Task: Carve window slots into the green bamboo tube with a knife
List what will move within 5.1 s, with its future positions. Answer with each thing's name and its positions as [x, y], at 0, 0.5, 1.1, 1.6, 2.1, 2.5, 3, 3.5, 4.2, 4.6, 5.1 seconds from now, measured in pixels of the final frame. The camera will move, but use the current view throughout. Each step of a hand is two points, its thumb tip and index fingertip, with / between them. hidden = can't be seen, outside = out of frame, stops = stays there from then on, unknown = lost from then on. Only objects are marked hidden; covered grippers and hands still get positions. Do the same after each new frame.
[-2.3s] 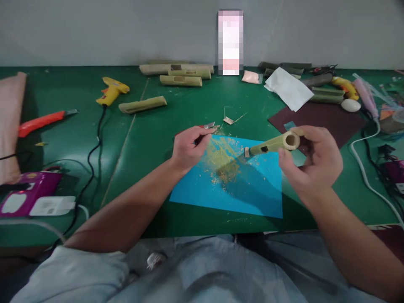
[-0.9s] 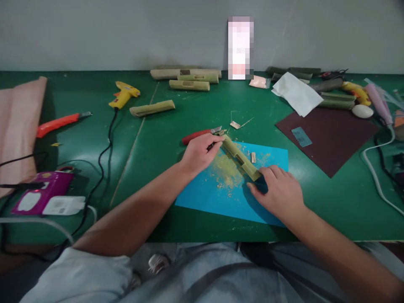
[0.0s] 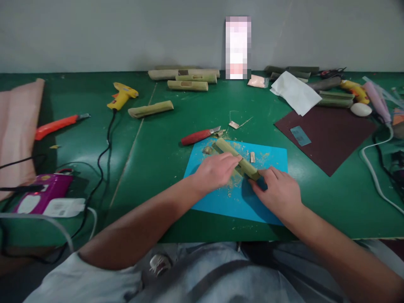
small dark folded sandpaper piece: [218, 142] [221, 140] hidden hidden hidden hidden [216, 143] [217, 144] [220, 152] stops
left hand: [232, 158]/[237, 154] [225, 148]/[229, 144] [234, 155]/[239, 152] [229, 149]/[233, 146] stops
right hand: [253, 178]/[259, 175] [253, 177]/[260, 174] [252, 177]/[258, 175] [250, 177]/[259, 178] [251, 178]/[258, 178] [251, 178]/[258, 178] [250, 178]/[257, 178] [251, 179]/[258, 178] [324, 147]/[279, 131] [340, 152]/[287, 130] [323, 149]/[277, 136]

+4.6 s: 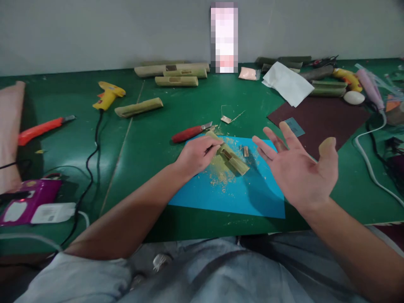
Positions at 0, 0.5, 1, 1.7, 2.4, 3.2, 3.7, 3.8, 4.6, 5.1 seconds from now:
small dark folded sandpaper piece: [211, 148] [212, 148] [211, 148] [212, 148] [212, 148] [209, 146] [205, 142] [205, 141] [204, 139] [203, 137]
left hand: [219, 146]/[224, 145] [219, 146]/[223, 144] [219, 147]/[223, 145] [219, 147]/[223, 145] [219, 146]/[223, 144] [218, 146]/[222, 145] [217, 146]/[221, 146] [220, 151]/[226, 149] [208, 136]/[212, 138] [207, 136]/[210, 138]
right hand: [329, 139]/[277, 121] [313, 138]/[267, 128] [258, 159]/[258, 150] [267, 154]/[264, 136] [240, 175]/[246, 163] [242, 171]/[250, 171] stops

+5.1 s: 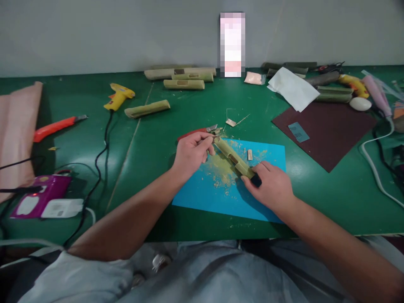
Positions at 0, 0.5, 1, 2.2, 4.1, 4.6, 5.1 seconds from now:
left hand: [212, 138]/[215, 140] [217, 143]/[219, 140] [216, 143]/[217, 139] [223, 147]/[226, 147] [233, 162]/[235, 161] [235, 163]/[237, 162] [228, 155]/[230, 155]

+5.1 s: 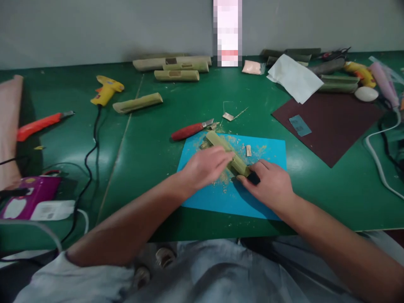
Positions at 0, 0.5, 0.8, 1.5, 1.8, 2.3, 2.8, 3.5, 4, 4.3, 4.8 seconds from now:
green bamboo tube with window slots: [231, 153] [230, 153] [230, 154] [230, 156] [230, 156] [230, 156] [231, 156] [233, 156] [235, 157] [235, 157] [250, 156]
right hand: [240, 175]/[250, 172] [239, 176]/[250, 173] [239, 175]/[250, 173] [239, 175]/[250, 173] [239, 175]/[250, 173] [239, 175]/[251, 173] [240, 175]/[252, 174] [244, 173]/[254, 174] [245, 173]/[254, 172] [247, 172]/[254, 173] [275, 160]/[274, 154]

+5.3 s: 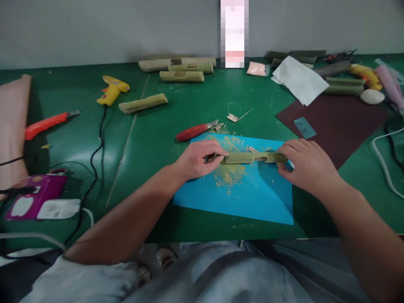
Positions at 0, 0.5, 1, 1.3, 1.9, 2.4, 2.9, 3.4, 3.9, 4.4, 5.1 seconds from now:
green bamboo tube with window slots: [254, 157] [254, 157] [254, 154] [246, 159] [241, 160] stops
small dark folded sandpaper piece: [212, 157] [211, 159] [202, 143] [203, 138] [204, 141] [210, 140] [210, 143] [210, 139] [210, 139] [216, 140] [217, 141]
left hand: [224, 158]/[229, 156] [225, 161]/[230, 160] [215, 141]/[218, 139] [212, 134]/[215, 139] [214, 138]/[216, 137] [218, 141]/[221, 136] [219, 144]/[224, 137] [216, 141]/[212, 135] [217, 140]/[217, 132] [216, 143]/[219, 143] [218, 145]/[223, 141]
right hand: [281, 162]/[280, 156] [282, 162]/[278, 158] [277, 165]/[278, 161] [266, 174]/[269, 173] [256, 177]/[260, 174] [256, 177]/[260, 174] [256, 178]/[260, 175] stops

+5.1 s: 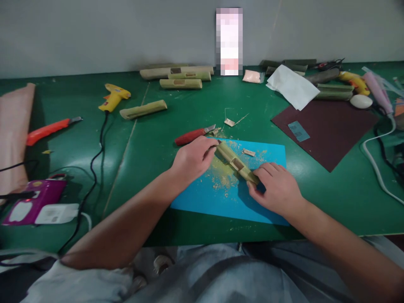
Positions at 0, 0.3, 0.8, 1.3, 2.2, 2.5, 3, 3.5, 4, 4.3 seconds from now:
left hand: [215, 148]/[220, 144] [214, 149]/[221, 142] [215, 147]/[219, 144] [218, 150]/[221, 142] [221, 153]/[225, 146] [222, 152]/[227, 150] [221, 153]/[226, 151] [224, 158]/[229, 156] stops

